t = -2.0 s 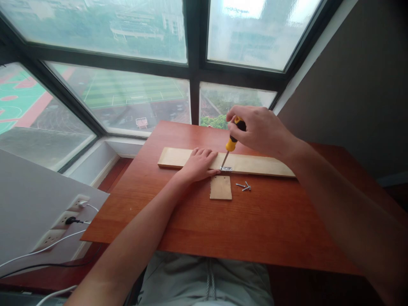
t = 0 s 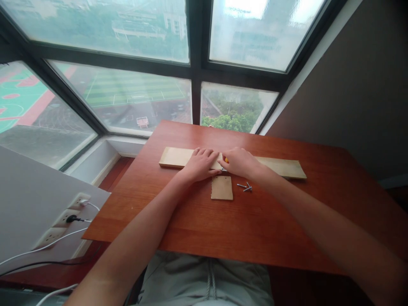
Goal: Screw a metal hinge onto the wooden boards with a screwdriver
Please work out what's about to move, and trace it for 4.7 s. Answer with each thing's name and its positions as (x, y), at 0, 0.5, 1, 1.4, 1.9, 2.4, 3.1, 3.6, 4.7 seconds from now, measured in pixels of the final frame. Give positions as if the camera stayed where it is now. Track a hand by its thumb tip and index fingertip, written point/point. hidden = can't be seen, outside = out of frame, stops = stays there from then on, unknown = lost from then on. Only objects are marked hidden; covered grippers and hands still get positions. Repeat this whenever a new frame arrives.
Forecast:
yellow and black screwdriver: (228, 160) (270, 171) (243, 164) (256, 178) (257, 181) (246, 175) (276, 187) (280, 188) (302, 207)
metal hinge: (224, 170) (224, 170) (224, 170) (224, 170) (224, 170) (224, 170) (226, 170) (227, 170) (233, 179)
single silver screw: (222, 168) (229, 168) (235, 168) (248, 181) (248, 183) hidden hidden hidden hidden
right hand: (220, 161)/(225, 163) (224, 167)/(224, 167) (241, 167)/(237, 168) (252, 180)/(249, 183) (253, 182)/(250, 184) (238, 177)/(241, 175) (231, 173)/(233, 172) (232, 173)/(233, 172) (235, 183)/(240, 185)

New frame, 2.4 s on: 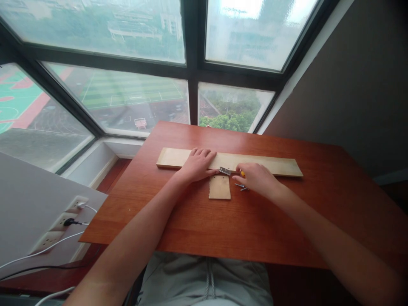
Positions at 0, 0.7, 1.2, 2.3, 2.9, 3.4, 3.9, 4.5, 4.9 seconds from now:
yellow and black screwdriver: (244, 174) (273, 186) (277, 187) (298, 204) (277, 184) (266, 162) (260, 170) (254, 172) (255, 172)
long wooden board: (228, 162) (228, 162) (228, 162) (228, 162) (228, 162) (223, 157) (191, 147) (172, 148) (172, 148)
metal hinge: (225, 171) (223, 170) (224, 170) (231, 179) (227, 180) stops
left hand: (218, 172)/(217, 155) (218, 171)/(217, 155) (218, 171)/(218, 155) (218, 171)/(216, 154) (216, 170)/(215, 153) (210, 166)/(208, 149) (184, 155)/(180, 142) (165, 155)/(160, 141) (226, 190)/(224, 169)
right hand: (236, 177)/(239, 175) (229, 172)/(231, 172) (230, 173)/(231, 171) (233, 183)/(238, 185) (256, 159)/(252, 147) (288, 153)/(281, 156) (261, 174)/(257, 174) (254, 175)/(253, 177) (254, 176)/(253, 177)

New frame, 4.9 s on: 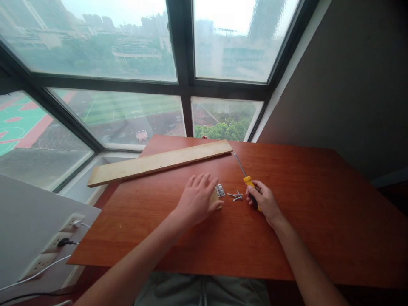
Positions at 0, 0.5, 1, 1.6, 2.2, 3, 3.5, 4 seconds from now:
yellow and black screwdriver: (249, 181) (248, 182) (248, 181) (248, 181) (247, 182) (247, 183) (219, 177) (184, 168)
small square wooden board: (213, 198) (178, 191) (150, 185) stops
metal hinge: (221, 190) (221, 190) (215, 189) (209, 188) hidden hidden hidden hidden
bunch of silver screws: (237, 196) (237, 196) (239, 196) hidden hidden (168, 179) hidden hidden
left hand: (220, 201)/(218, 179) (186, 193)/(187, 181) (227, 210)/(238, 198) (231, 205)/(239, 193) (175, 180)/(183, 177) (191, 182)/(194, 183) (180, 177)/(184, 179) (171, 176)/(179, 170)
right hand: (247, 185)/(247, 186) (246, 185)/(246, 186) (246, 185)/(246, 186) (247, 185)/(246, 186) (246, 186)/(245, 187) (246, 187)/(245, 187) (216, 179)/(216, 184) (180, 173)/(184, 168)

